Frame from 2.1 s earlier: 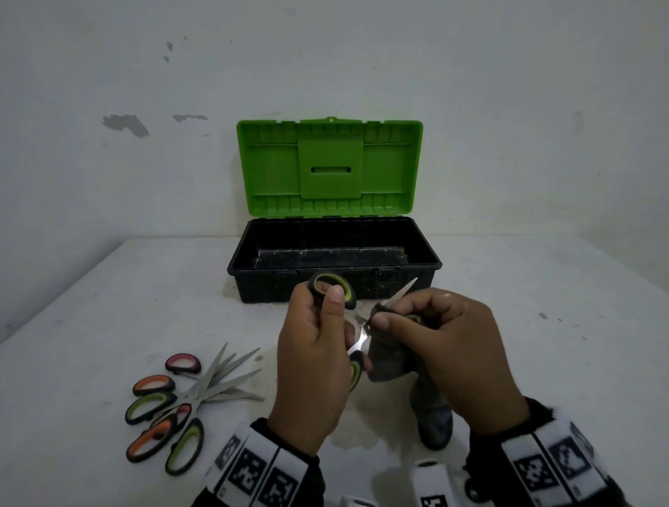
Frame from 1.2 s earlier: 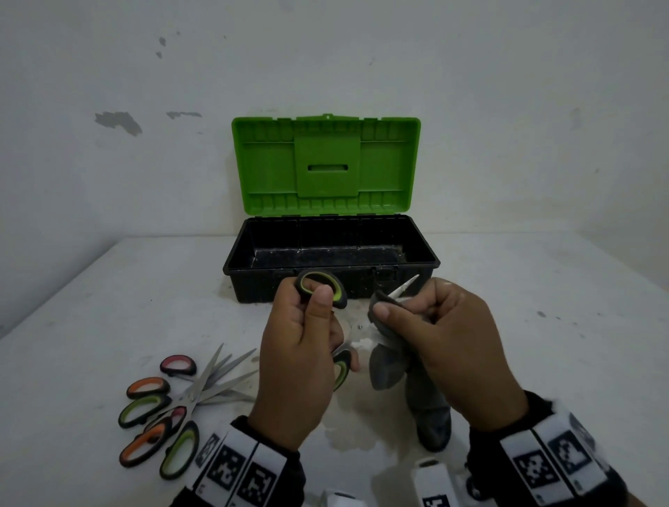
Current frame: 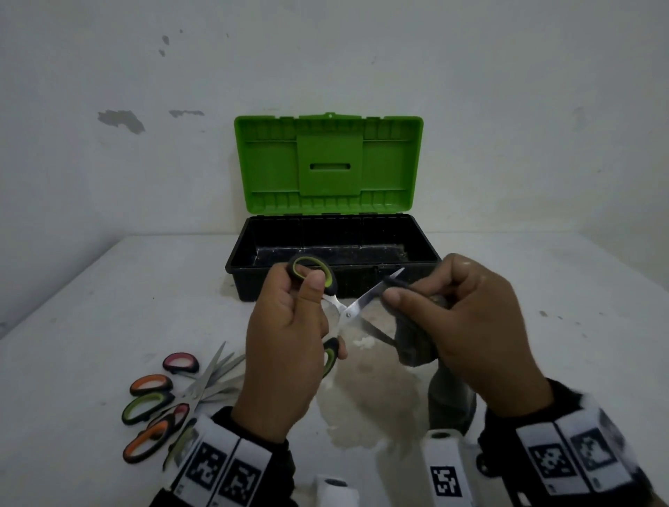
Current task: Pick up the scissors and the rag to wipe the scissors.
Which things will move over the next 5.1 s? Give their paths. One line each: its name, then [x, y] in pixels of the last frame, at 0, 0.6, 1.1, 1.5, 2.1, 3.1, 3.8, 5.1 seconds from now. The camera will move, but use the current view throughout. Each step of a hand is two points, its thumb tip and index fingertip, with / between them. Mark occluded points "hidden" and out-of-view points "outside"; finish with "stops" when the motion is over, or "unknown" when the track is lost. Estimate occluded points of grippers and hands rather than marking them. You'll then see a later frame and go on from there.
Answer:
small green-and-black scissors: [348, 314] [358, 320] [356, 322] [348, 320] [344, 316] [341, 324] [340, 327] [355, 332]
gray rag: [431, 361] [412, 367] [417, 363] [441, 350] [401, 375] [396, 369] [401, 365] [428, 353]
left hand: [318, 273]/[327, 286] [356, 300]/[355, 306] [355, 311]/[352, 305] [338, 291]/[335, 301] [310, 274]/[332, 285] [314, 284]/[336, 295] [316, 287]/[336, 294] [327, 288]/[342, 302]
right hand: [389, 294]/[420, 301] [372, 294]/[402, 311] [384, 287]/[414, 307] [428, 260]/[454, 288] [362, 308]/[395, 313] [376, 295]/[401, 315] [387, 288]/[410, 307] [393, 279]/[432, 299]

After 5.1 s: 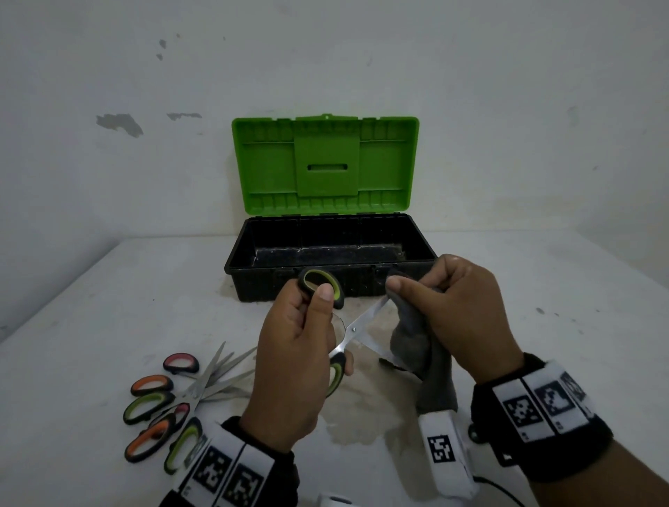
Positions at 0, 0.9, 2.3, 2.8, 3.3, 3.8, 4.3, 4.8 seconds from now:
small green-and-black scissors: [352, 330] [348, 334] [350, 327] [352, 328] [357, 332] [343, 304] [345, 309] [344, 311]
gray rag: [424, 350] [447, 354] [399, 366] [410, 374] [451, 355] [378, 360] [370, 376] [383, 370]
left hand: [324, 287]/[339, 300] [350, 343]/[356, 330] [350, 335]/[354, 328] [349, 335]/[352, 333] [345, 324]/[350, 325] [336, 295]/[343, 303] [339, 302]/[345, 314] [336, 299]/[341, 315]
right hand: [390, 278]/[428, 297] [436, 274]/[461, 297] [373, 345]/[373, 321] [366, 345]/[361, 343] [428, 316]/[431, 324] [384, 296]/[373, 307] [353, 322]/[371, 323] [374, 332]/[390, 335]

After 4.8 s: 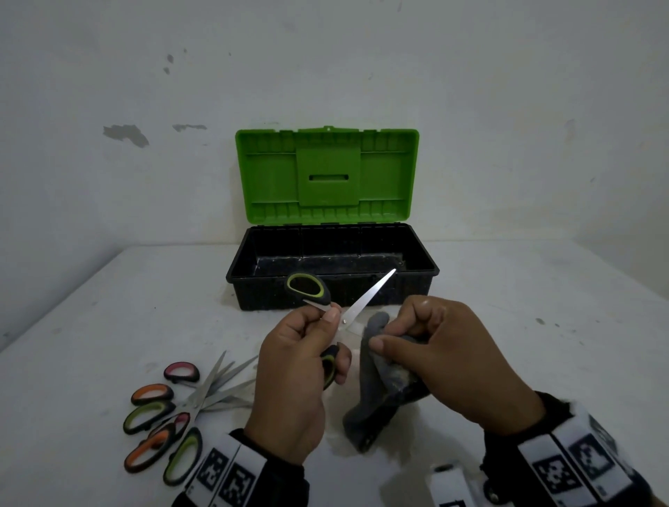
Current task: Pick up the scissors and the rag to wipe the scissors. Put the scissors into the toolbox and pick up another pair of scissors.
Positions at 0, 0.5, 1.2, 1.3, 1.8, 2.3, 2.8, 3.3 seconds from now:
small green-and-black scissors: [344, 321] [319, 304] [323, 293] [328, 294] [349, 290] [356, 287] [326, 288] hidden
gray rag: [383, 382] [416, 378] [387, 382] stops
left hand: [337, 310]/[342, 325] [309, 296]/[317, 304] [301, 286]/[322, 288] [304, 286]/[327, 294] [298, 292]/[305, 286] [335, 326]/[327, 317] [316, 330]/[307, 320] unknown
right hand: [374, 343]/[390, 346] [414, 338]/[430, 341] [369, 325]/[378, 339] [347, 331]/[349, 348] [365, 311]/[355, 327] [364, 315]/[353, 310] [333, 310]/[320, 309] unknown

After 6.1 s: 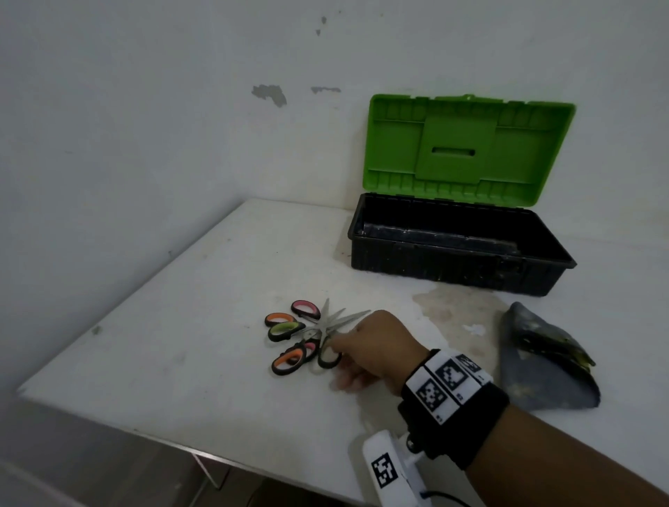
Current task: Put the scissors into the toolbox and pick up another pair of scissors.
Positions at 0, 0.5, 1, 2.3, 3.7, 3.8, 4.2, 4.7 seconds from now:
gray rag: [544, 364] [544, 364] [544, 364] [529, 375] [549, 371] stops
large green-and-black scissors: hidden hidden hidden [502, 311] [525, 301] [523, 302] [520, 305] [510, 308]

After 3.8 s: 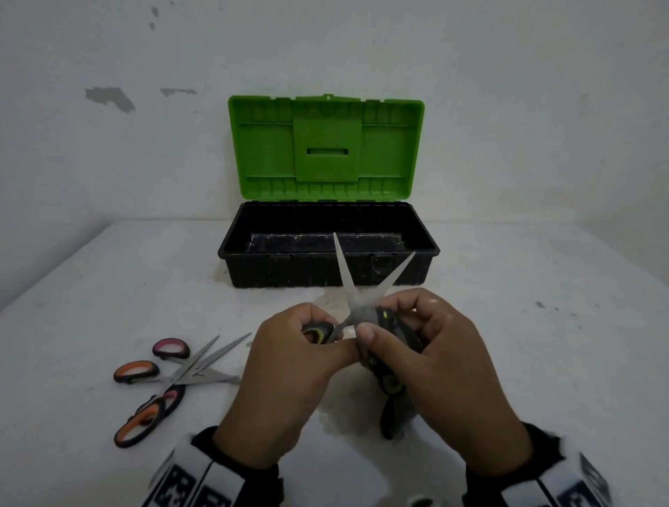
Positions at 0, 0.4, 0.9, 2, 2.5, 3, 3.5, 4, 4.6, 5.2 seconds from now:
gray rag: [395, 374] [396, 374] [395, 376] [397, 362] [396, 362] [394, 359] [403, 365] [393, 365] [400, 351] [409, 358]
large green-and-black scissors: [356, 315] [354, 318] [348, 321] [343, 322] [336, 327] [337, 325] [342, 323] [343, 324] [342, 329] [334, 322]
left hand: [377, 338]/[344, 336] [377, 342]/[338, 337] [370, 342]/[330, 336] [366, 345]/[319, 342] [356, 345]/[312, 341] [360, 347]/[314, 345] [356, 336]/[316, 354] [356, 345]/[317, 363] [358, 352]/[324, 372] [345, 329]/[309, 347]
right hand: [362, 332]/[374, 318] [370, 305]/[391, 309] [363, 308]/[393, 315] [381, 285]/[401, 301] [382, 280]/[404, 298] [384, 279]/[409, 297] [379, 301]/[413, 312] [365, 315]/[395, 319] [395, 279]/[425, 298] [400, 275]/[434, 291]

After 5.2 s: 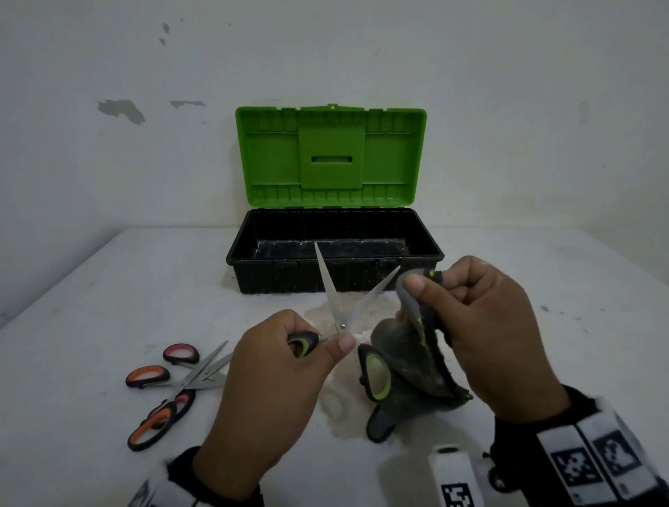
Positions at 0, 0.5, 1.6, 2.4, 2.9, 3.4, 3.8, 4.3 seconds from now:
gray rag: [416, 361] [400, 371] [403, 372] [446, 354] [398, 386] [375, 380] stops
large green-and-black scissors: [343, 326] [348, 334] [357, 334] [330, 323] [336, 350] stops
left hand: [354, 332]/[318, 351] [362, 338]/[322, 350] [376, 340]/[333, 350] [293, 304]/[307, 325] [294, 291]/[321, 319] [301, 297]/[327, 325] [303, 295]/[327, 324] [301, 297]/[323, 327]
right hand: [406, 279]/[440, 295] [371, 307]/[402, 318] [376, 309]/[412, 319] [491, 263]/[513, 281] [365, 353]/[397, 340] [337, 347]/[378, 347] [348, 331]/[392, 338] [345, 332]/[388, 339]

